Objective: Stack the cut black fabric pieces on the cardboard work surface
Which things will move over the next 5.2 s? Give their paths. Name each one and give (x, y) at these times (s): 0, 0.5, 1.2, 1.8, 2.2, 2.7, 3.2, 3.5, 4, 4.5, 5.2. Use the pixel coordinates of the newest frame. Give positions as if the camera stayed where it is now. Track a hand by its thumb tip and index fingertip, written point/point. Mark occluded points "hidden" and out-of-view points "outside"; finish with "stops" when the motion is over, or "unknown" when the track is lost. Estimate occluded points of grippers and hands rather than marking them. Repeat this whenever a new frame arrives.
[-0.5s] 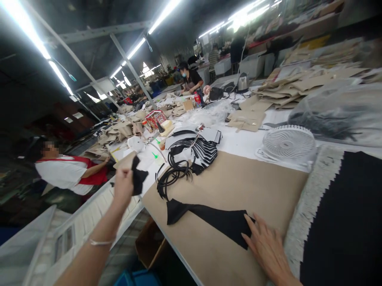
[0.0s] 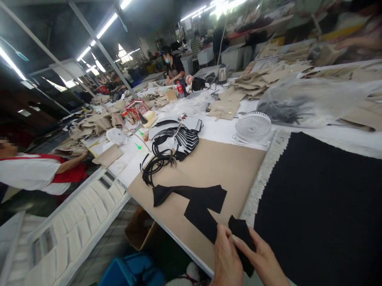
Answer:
curved black fabric piece: (216, 231) (254, 264) outside outside outside outside outside outside outside outside outside
left hand: (232, 239)/(234, 240) (196, 208)/(192, 203) (274, 249)/(264, 238) unknown
right hand: (234, 236)/(233, 226) outside/(297, 270) outside outside outside outside outside outside outside outside outside

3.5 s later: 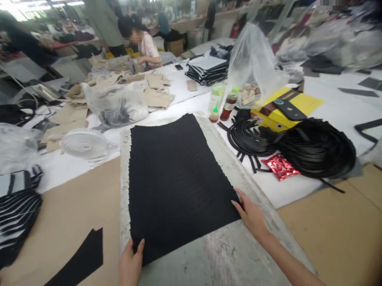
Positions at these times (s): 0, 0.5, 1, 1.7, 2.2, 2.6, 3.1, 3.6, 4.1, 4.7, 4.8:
curved black fabric piece: (191, 228) (192, 227) (189, 226) (183, 230) (186, 229) stops
left hand: (142, 237)/(140, 239) (148, 237)/(143, 226) (149, 238)/(149, 225) (153, 246)/(160, 232) (161, 247)/(169, 232) (166, 241)/(170, 227) (173, 244)/(178, 228) stops
right hand: (234, 200)/(234, 189) (235, 201)/(231, 192) (231, 202)/(230, 193) (219, 212)/(216, 204) (211, 219)/(204, 212) (203, 223)/(194, 216) (191, 219)/(189, 218) (190, 218)/(189, 218) (187, 217)/(189, 219) (191, 216)/(187, 215) (202, 215)/(196, 213)

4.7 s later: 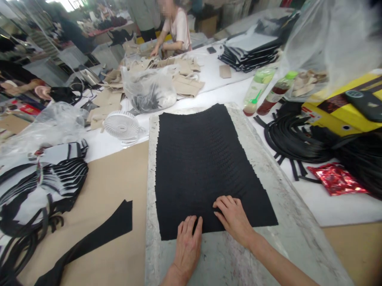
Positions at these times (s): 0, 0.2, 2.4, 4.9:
curved black fabric piece: (216, 221) (213, 221) (216, 213) (216, 213)
curved black fabric piece: (87, 244) (87, 244) (68, 253) outside
left hand: (194, 231)/(201, 219) (195, 230)/(201, 219) (110, 218)/(111, 223) outside
right hand: (217, 211)/(213, 209) (230, 213)/(223, 210) (150, 230)/(150, 220) (37, 283)/(55, 263)

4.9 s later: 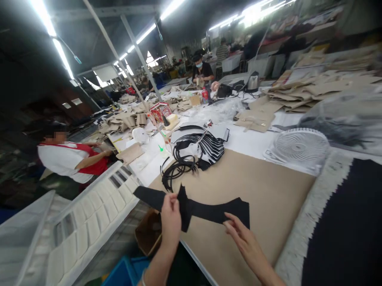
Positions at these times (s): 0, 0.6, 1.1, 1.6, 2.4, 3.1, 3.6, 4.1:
curved black fabric piece: (167, 203) outside outside hidden outside hidden outside outside
left hand: (178, 198)/(178, 196) outside outside outside outside outside outside outside
right hand: (229, 224)/(225, 215) outside unknown

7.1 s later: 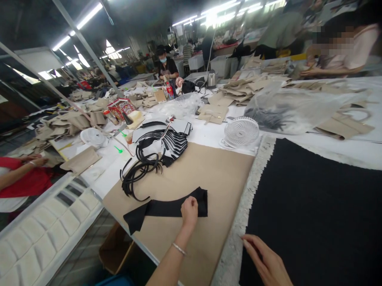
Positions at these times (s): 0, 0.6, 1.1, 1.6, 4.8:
curved black fabric piece: (166, 208) (162, 202) (116, 199) (53, 194) hidden
left hand: (194, 202)/(198, 204) (183, 197)/(182, 200) unknown
right hand: (248, 246)/(241, 238) (200, 204)/(197, 196) (197, 205)/(196, 194) (196, 206)/(196, 195) unknown

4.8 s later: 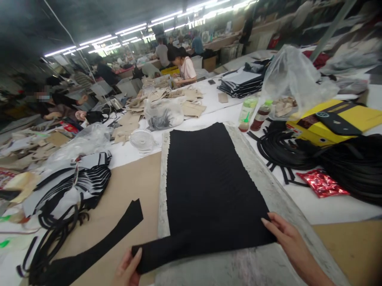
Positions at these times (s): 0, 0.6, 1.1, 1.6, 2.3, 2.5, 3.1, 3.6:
curved black fabric piece: (203, 241) (223, 231) stops
left hand: (142, 245)/(141, 242) (182, 229)/(177, 232) (180, 231)/(175, 235) (176, 226)/(172, 236) (175, 226)/(169, 228) (189, 230)/(185, 220) (198, 232)/(193, 222) (196, 231)/(194, 220)
right hand: (261, 220)/(264, 222) (270, 220)/(275, 227) (266, 215)/(271, 221) (264, 215)/(271, 222) (265, 213)/(270, 221) (267, 213)/(270, 220) (267, 214)/(269, 219) (253, 219)/(249, 213)

